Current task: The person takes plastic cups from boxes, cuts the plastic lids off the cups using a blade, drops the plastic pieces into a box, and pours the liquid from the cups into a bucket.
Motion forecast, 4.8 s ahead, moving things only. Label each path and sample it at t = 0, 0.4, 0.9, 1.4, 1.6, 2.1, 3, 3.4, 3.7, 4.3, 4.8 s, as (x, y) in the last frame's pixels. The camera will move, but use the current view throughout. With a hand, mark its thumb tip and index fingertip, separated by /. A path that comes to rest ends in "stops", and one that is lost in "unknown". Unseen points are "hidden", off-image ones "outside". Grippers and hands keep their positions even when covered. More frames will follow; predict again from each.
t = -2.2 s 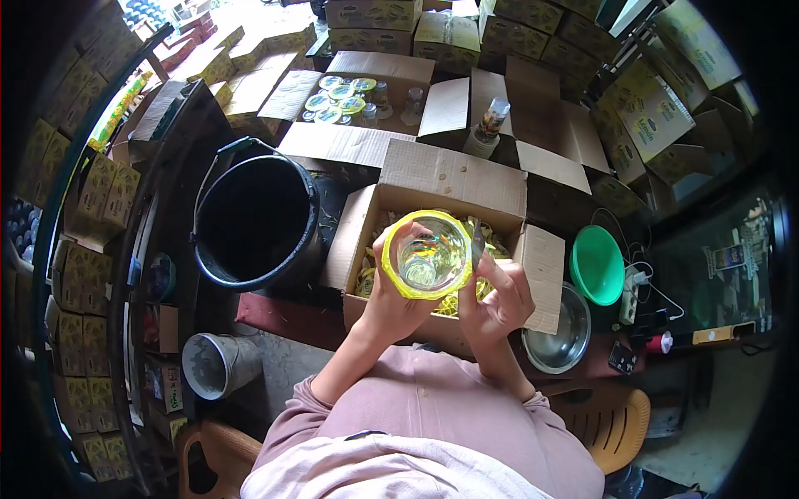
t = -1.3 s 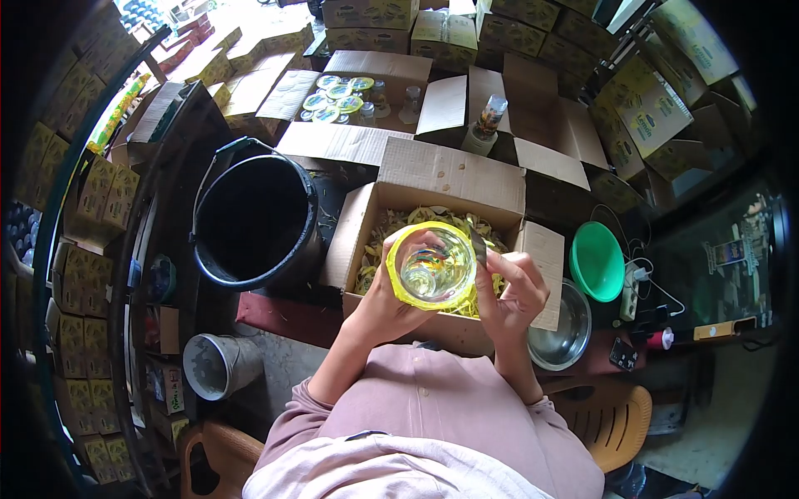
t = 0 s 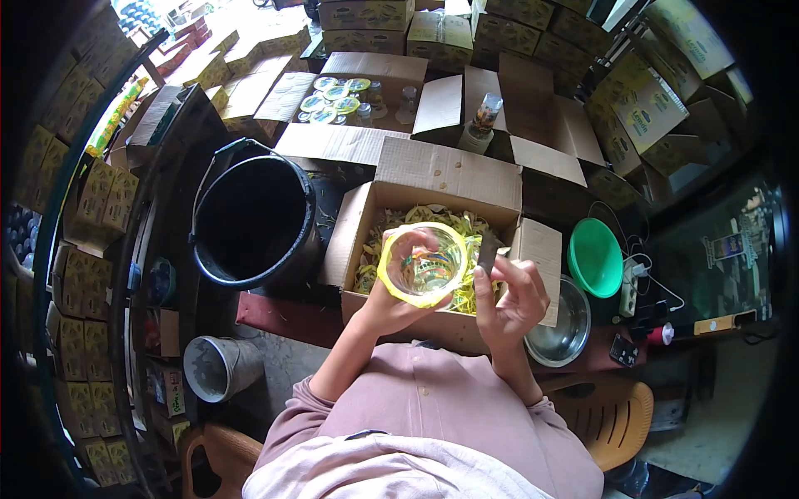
clear plastic cup with yellow rim: (423, 264) (433, 266) (442, 275) (439, 276) (443, 285) (433, 260) (439, 262) (439, 264) (439, 268) (440, 264) (436, 271)
left hand: (453, 300)/(429, 237) (460, 299)/(436, 238) (457, 307)/(447, 248) (455, 310)/(449, 252) (456, 319)/(455, 258) (445, 288)/(434, 230) (457, 293)/(443, 240) (456, 297)/(441, 237) (457, 302)/(448, 240) (456, 293)/(440, 228) (442, 302)/(439, 238)

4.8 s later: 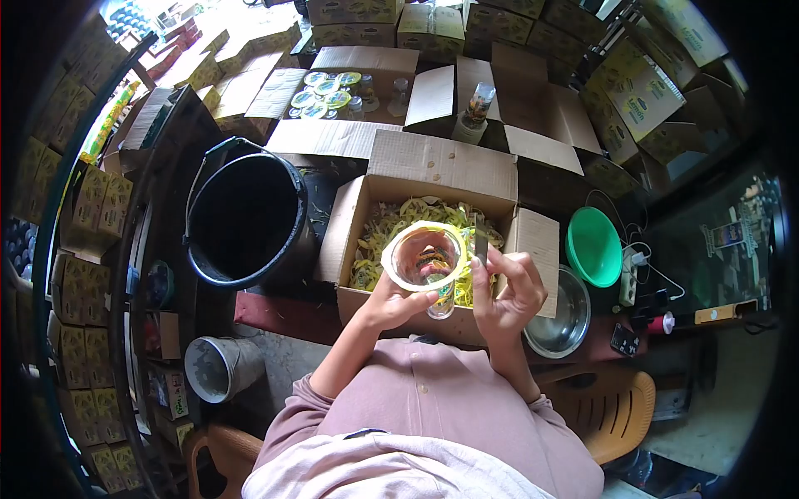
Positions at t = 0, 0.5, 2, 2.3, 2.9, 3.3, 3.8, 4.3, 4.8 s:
clear plastic cup with yellow rim: (429, 264) (433, 268) (440, 271) (441, 278) (432, 255) (438, 265) (435, 254) (441, 260) (442, 262)
left hand: (436, 297)/(432, 231) (449, 306)/(442, 233) (450, 306)/(442, 233) (441, 313)/(444, 249) (440, 289)/(428, 224) (445, 299)/(437, 233) (448, 287)/(430, 222) (456, 294)/(435, 229) (455, 297)/(440, 233)

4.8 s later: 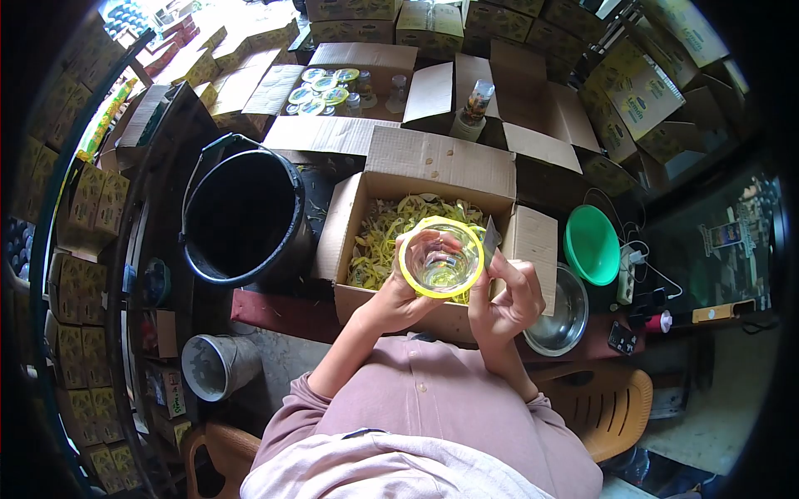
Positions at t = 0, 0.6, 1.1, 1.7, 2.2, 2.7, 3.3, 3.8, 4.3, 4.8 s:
left hand: (454, 294)/(440, 231) (451, 283)/(429, 221) (452, 297)/(438, 232) (455, 300)/(435, 228) (454, 308)/(444, 240) (449, 300)/(439, 236) (451, 299)/(438, 232) (455, 304)/(446, 239) (451, 302)/(444, 240) (451, 311)/(451, 250)

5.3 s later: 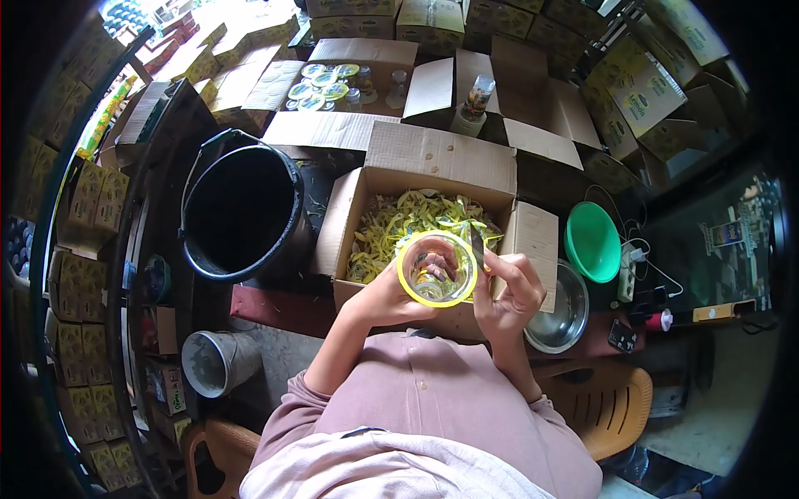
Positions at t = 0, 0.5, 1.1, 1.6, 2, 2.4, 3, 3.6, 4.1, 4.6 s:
clear plastic cup with yellow rim: (436, 271) (435, 281) (435, 261) (434, 260) (437, 263) (437, 266) (385, 251) (363, 238) (432, 224) (495, 149)
flat metal blade: (477, 245) (470, 244) (478, 250) (475, 253) (478, 247) (489, 232) (482, 245) (511, 280) (506, 286) (506, 286)
left hand: (441, 309)/(448, 247) (432, 315)/(450, 257) (438, 298)/(432, 227) (459, 292)/(440, 226) (455, 300)/(441, 235) (454, 302)/(448, 241) (364, 236)/(389, 209) (326, 212)/(380, 200) (378, 259)/(416, 250) (232, 231)/(223, 222)
right hand: (476, 269)/(483, 254) (473, 269)/(477, 251) (471, 274)/(479, 259) (470, 274)/(479, 261) (473, 270)/(481, 255) (482, 257)/(492, 241) (488, 268)/(491, 246) (509, 292)/(532, 275) (435, 251)/(453, 226) (502, 154)/(529, 130)

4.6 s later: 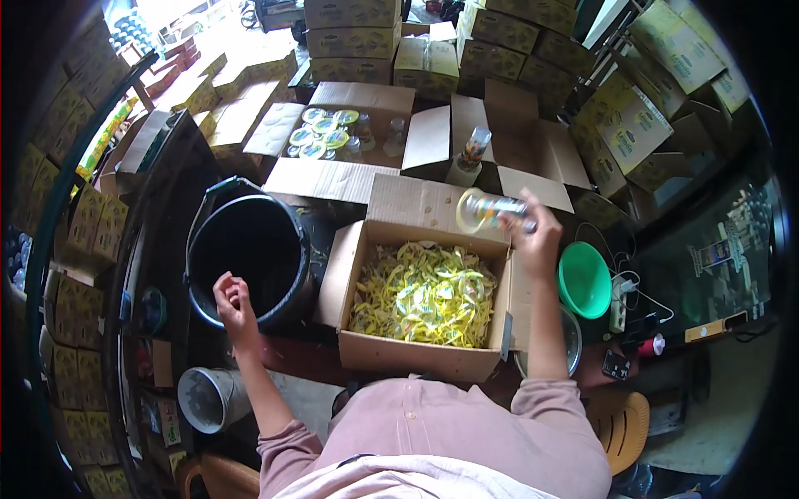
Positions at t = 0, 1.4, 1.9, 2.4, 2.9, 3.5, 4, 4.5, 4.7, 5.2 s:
clear plastic cup with yellow rim: (494, 212) (473, 148) stops
flat metal blade: (507, 334) (507, 334) (507, 334) (507, 334) (507, 334) (511, 331) (490, 277) (231, 257) (226, 263) (229, 265)
plastic cup with yellow lemon lid: (353, 148) (353, 148) (367, 148) (324, 203) (233, 293) (238, 272) (240, 271) stops
left hand: (241, 284)/(232, 274) (253, 284)/(244, 283) (252, 284)/(243, 283) (259, 284)/(261, 261) (226, 284)/(224, 260) (253, 271)/(237, 255) (262, 278)/(239, 257) stops
right hand: (500, 217)/(525, 191) (357, 157)/(365, 135) (362, 145)/(370, 133) (332, 238)/(363, 207) (474, 337)/(487, 332) (510, 347)/(527, 348) (475, 303)/(483, 290) (270, 278)/(252, 260) (261, 284)/(245, 267) (267, 292)/(249, 274)

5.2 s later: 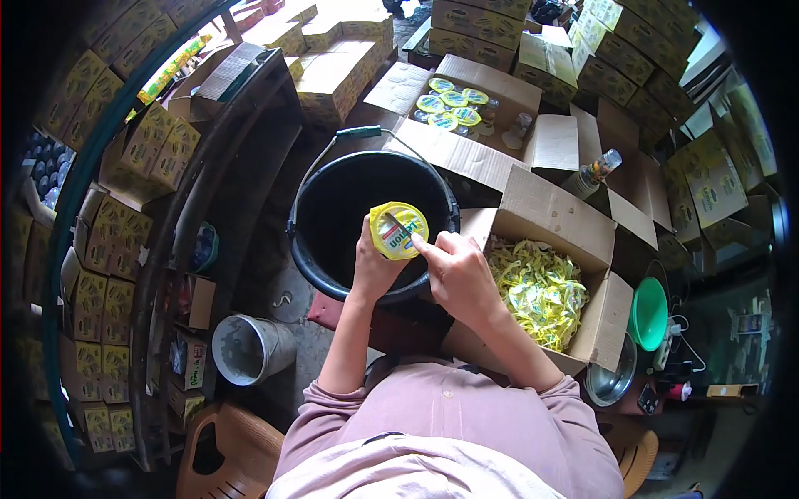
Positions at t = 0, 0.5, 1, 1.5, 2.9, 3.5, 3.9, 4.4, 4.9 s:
flat metal blade: (401, 227) (419, 245) (492, 262) (513, 279) (597, 358) stops
plastic cup with yellow lemon lid: (397, 233) (390, 230) (365, 225) (349, 239) (344, 236) (351, 227) stops
left hand: (418, 247)/(396, 218) (413, 242)/(386, 215) (389, 233)/(376, 194) (362, 244)/(364, 228) (343, 257)/(348, 233) (357, 253)/(355, 223) (358, 250)/(358, 226) (358, 256)/(360, 232) (364, 249)/(363, 224)
right hand: (435, 267)/(417, 242) (454, 278)/(436, 254) (512, 291)/(507, 270) (528, 306)/(529, 284) (590, 366)/(596, 362) stops

